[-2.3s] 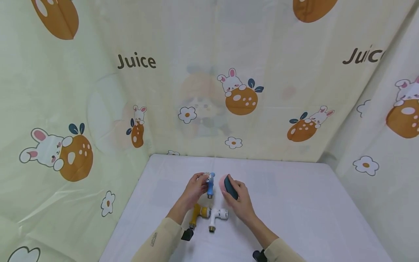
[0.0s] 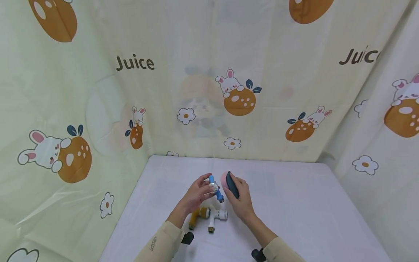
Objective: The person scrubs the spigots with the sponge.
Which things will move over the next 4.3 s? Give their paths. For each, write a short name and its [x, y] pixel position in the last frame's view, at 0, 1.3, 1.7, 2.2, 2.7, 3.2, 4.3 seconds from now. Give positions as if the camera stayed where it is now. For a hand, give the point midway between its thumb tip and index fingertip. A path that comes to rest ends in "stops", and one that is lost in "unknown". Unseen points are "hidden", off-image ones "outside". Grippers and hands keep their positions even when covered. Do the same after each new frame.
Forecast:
blue spigot: [215, 188] [219, 188] [218, 187] [210, 181] [211, 181] [214, 184] hidden
pink and dark green sponge: [230, 184] [230, 189] [234, 190] [225, 186] [224, 185] [229, 189] [214, 186]
right hand: [233, 179] [234, 183] [238, 185] [228, 181] [227, 182] [234, 186] [219, 186]

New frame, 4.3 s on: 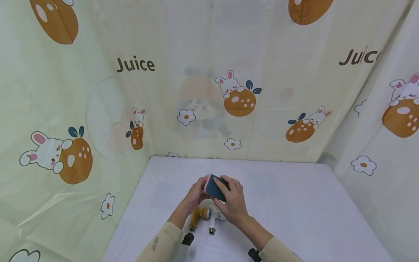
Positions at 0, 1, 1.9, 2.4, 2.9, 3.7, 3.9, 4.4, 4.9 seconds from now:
blue spigot: hidden [211, 191] [215, 188] [209, 179] [213, 183] [212, 181] [213, 181] [217, 191] [214, 193]
pink and dark green sponge: [215, 187] [224, 185] [231, 182] [224, 187] [226, 187] [233, 191] [229, 192] [232, 185] [224, 186]
left hand: [218, 178] [219, 183] [220, 180] [218, 179] [221, 180] [217, 175] [216, 175] [226, 186] [224, 183]
right hand: [220, 186] [228, 185] [235, 179] [228, 184] [231, 184] [238, 187] [236, 184] [237, 178] [231, 185]

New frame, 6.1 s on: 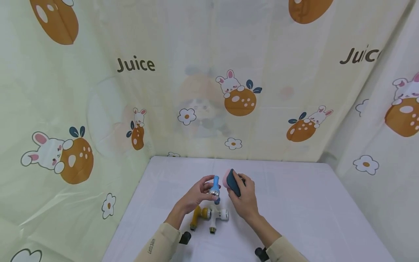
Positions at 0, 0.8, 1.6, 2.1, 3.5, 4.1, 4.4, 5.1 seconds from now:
blue spigot: [215, 188] [216, 189] [216, 187] [209, 181] [204, 186] [209, 185] [212, 188] [210, 184]
pink and dark green sponge: [232, 182] [225, 185] [235, 188] [226, 188] [227, 186] [225, 185] [230, 185] [233, 183]
left hand: [223, 185] [224, 186] [222, 183] [217, 178] [210, 172] [217, 177] [221, 181] [216, 175]
right hand: [236, 179] [231, 183] [241, 185] [231, 186] [230, 184] [228, 182] [232, 178] [236, 177]

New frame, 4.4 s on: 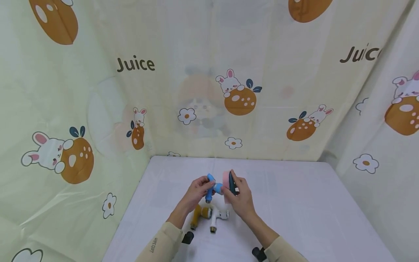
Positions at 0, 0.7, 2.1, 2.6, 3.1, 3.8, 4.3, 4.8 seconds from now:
blue spigot: [212, 188] [210, 184] [215, 185] [215, 185] [216, 186] [215, 190] [236, 214] [239, 218]
pink and dark green sponge: [230, 184] [233, 182] [228, 193] [229, 194] [229, 195] [244, 189] [258, 190] [258, 190]
left hand: [221, 180] [216, 175] [222, 176] [222, 177] [222, 181] [220, 182] [243, 203] [247, 207]
right hand: [232, 177] [236, 176] [233, 183] [236, 183] [235, 185] [250, 182] [263, 184] [264, 185]

